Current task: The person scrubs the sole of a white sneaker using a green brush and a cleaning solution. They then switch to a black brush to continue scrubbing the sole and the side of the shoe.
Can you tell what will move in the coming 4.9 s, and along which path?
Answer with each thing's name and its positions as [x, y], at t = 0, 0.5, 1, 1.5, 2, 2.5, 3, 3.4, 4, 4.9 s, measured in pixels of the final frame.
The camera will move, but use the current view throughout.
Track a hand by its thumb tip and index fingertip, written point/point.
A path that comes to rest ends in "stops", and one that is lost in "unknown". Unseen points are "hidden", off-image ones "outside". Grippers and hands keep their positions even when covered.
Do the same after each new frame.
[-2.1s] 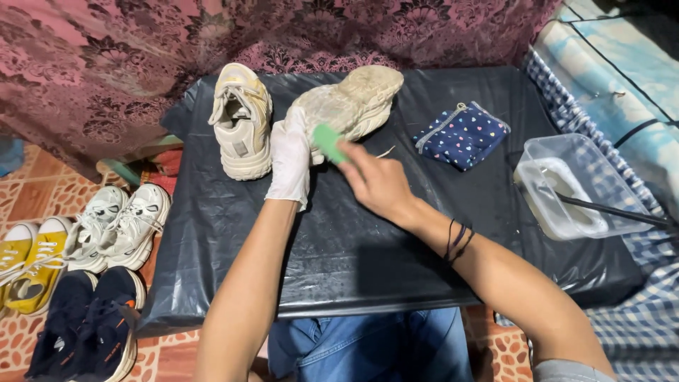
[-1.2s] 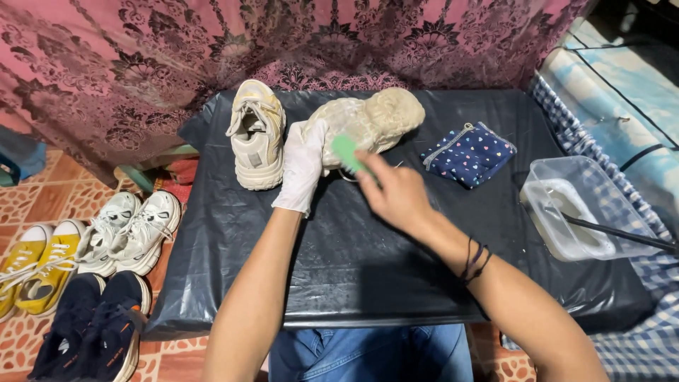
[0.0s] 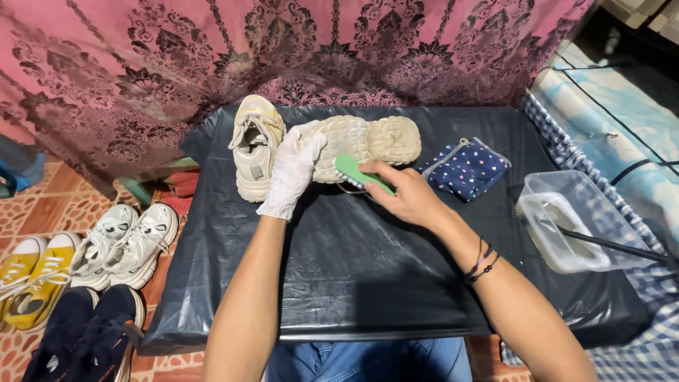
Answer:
off-white sneaker: [359, 144] [353, 146] [353, 146] [357, 149] [356, 150] [354, 146] [352, 145] [356, 147] [364, 147] [374, 152]
green scrub brush: [360, 173] [380, 151] [381, 166] [388, 144] [389, 150] [381, 158] [372, 167] [376, 153] [352, 164] [378, 148]
left hand: [326, 132]/[319, 122] [329, 134]/[321, 122] [330, 132]/[322, 123] [339, 142]/[331, 129] [337, 142]/[330, 127] [331, 137]/[323, 127] [325, 136]/[318, 130] [334, 140]/[326, 131] [336, 139]/[330, 129] [355, 166]/[337, 125]
right hand: [365, 184]/[356, 167] [384, 164]/[377, 140] [389, 177]/[374, 156] [395, 158]/[392, 139] [395, 165]/[391, 147] [386, 173]/[383, 159] [378, 186]/[374, 172] [380, 172]/[377, 154] [359, 186]/[358, 170] [381, 168]/[381, 143]

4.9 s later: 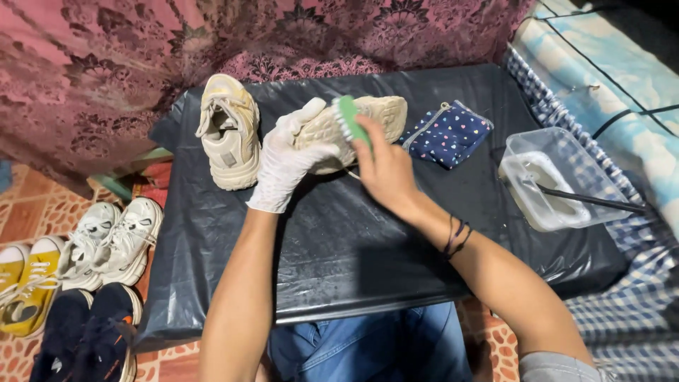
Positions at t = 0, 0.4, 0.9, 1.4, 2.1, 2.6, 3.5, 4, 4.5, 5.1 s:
off-white sneaker: [348, 127] [351, 121] [340, 107] [341, 108] [347, 103] [346, 103] [334, 102] [337, 100] stops
green scrub brush: [351, 122] [345, 129] [356, 125] [363, 121] [337, 141] [331, 145] [327, 151] [334, 141] [346, 135] [336, 135]
left hand: [329, 143]/[306, 101] [323, 154]/[303, 92] [318, 150]/[310, 93] [325, 147]/[318, 113] [331, 142]/[320, 107] [320, 146]/[321, 111] [326, 140]/[319, 108] [329, 141]/[318, 112] [332, 146]/[318, 120] [331, 146]/[318, 125]
right hand: [357, 143]/[355, 117] [350, 150]/[349, 126] [358, 144]/[359, 120] [364, 139]/[365, 117] [342, 164]/[340, 139] [339, 168]/[336, 141] [333, 171]/[328, 146] [342, 161]/[339, 139] [348, 152]/[349, 128] [347, 158]/[342, 133]

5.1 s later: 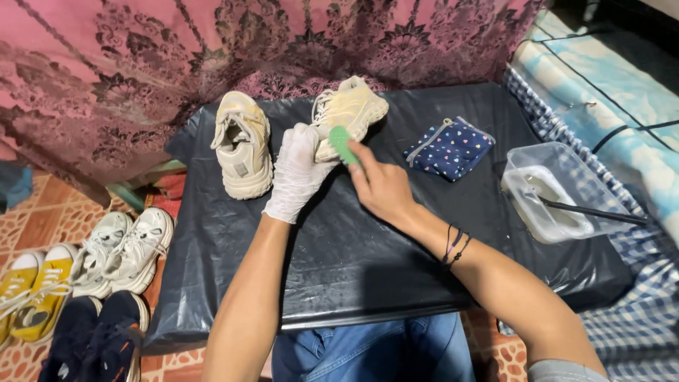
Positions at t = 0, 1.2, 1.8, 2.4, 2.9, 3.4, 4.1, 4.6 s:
off-white sneaker: [347, 115] [337, 122] [349, 134] [350, 139] [336, 150] [323, 149] [321, 139] [325, 142]
green scrub brush: [344, 146] [367, 128] [350, 141] [326, 167] [363, 129] [351, 143] [336, 158] [338, 150]
left hand: [339, 157]/[327, 138] [331, 148]/[307, 127] [317, 129]/[303, 133] [295, 124]/[311, 138] [265, 137]/[310, 135] [269, 140]/[302, 141] [280, 139]/[297, 144] [265, 118]/[285, 124]
right hand: [354, 168]/[350, 144] [375, 149]/[371, 124] [358, 165]/[356, 142] [334, 187]/[334, 161] [373, 146]/[372, 128] [364, 163]/[360, 141] [342, 175]/[344, 151] [350, 159]/[362, 170]

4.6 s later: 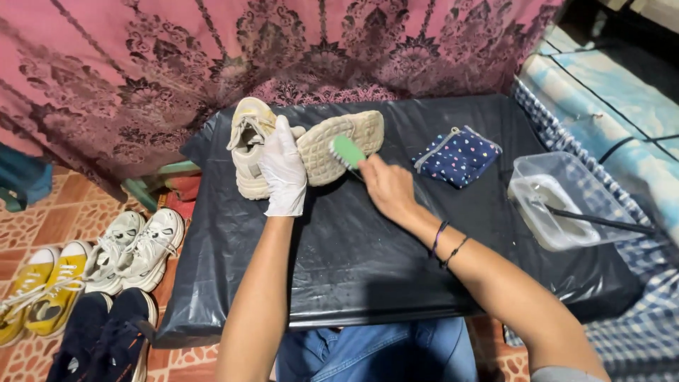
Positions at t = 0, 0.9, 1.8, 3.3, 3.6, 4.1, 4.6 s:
off-white sneaker: [337, 144] [350, 144] [363, 154] [376, 154] stops
green scrub brush: [349, 154] [350, 157] [605, 179] [588, 205] [595, 207] [610, 231] [607, 229]
thin black brush: [595, 219] [595, 219] [595, 219] [595, 219] [595, 219] [620, 224] [608, 229]
left hand: [282, 120]/[300, 127] [297, 120]/[313, 140] [308, 139]/[312, 170] [326, 141]/[320, 169] [330, 141]/[324, 168] stops
right hand: [361, 162]/[371, 174] [356, 166]/[367, 171] [636, 191]/[636, 166] [631, 221]/[599, 219] [599, 235]/[604, 224] [634, 227]/[644, 243] [601, 239]/[622, 249]

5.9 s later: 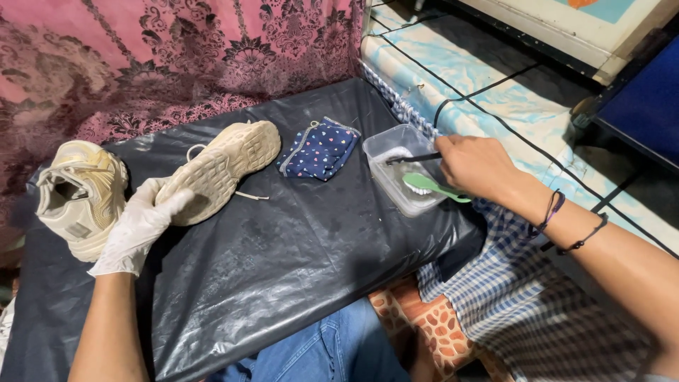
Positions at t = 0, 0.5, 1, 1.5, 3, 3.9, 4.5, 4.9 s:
off-white sneaker: [220, 169] [220, 169] [219, 170] [221, 171] [208, 171] [169, 172] [201, 163] [192, 165]
thin black brush: [426, 157] [437, 143] [442, 148] [443, 147] [433, 134] [190, 178] [201, 188] [199, 202]
left hand: [188, 193]/[180, 187] [191, 197]/[183, 183] [188, 196]/[180, 189] [171, 187]/[176, 194] [183, 198]/[179, 175] [124, 171]/[156, 187] [151, 172]/[167, 185] [132, 169]/[158, 181]
right hand: [448, 158]/[454, 157] [458, 143]/[465, 142] [463, 140]/[478, 147] [463, 135]/[479, 144] [454, 135]/[463, 135] [213, 181]/[223, 183] [218, 188]/[245, 194] [215, 204]/[236, 214]

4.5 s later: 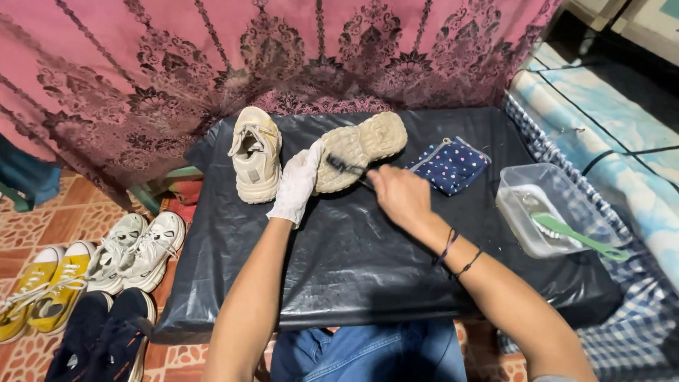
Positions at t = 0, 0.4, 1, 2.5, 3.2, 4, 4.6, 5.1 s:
thin black brush: [353, 170] [346, 181] [356, 172] [351, 182] [358, 180] [377, 156] [372, 156] [364, 162]
left hand: [322, 146]/[322, 160] [319, 140]/[323, 155] [317, 138]/[323, 150] [312, 140]/[313, 152] [321, 142]/[319, 142] [317, 150]/[319, 156] [353, 187]/[341, 157] [368, 182]/[350, 149]
right hand: [371, 174]/[386, 186] [362, 187]/[371, 200] [368, 181]/[376, 201] [365, 185]/[381, 205] [367, 186]/[387, 195] [383, 165]/[399, 178] [380, 165]/[390, 181] [373, 171]/[384, 188]

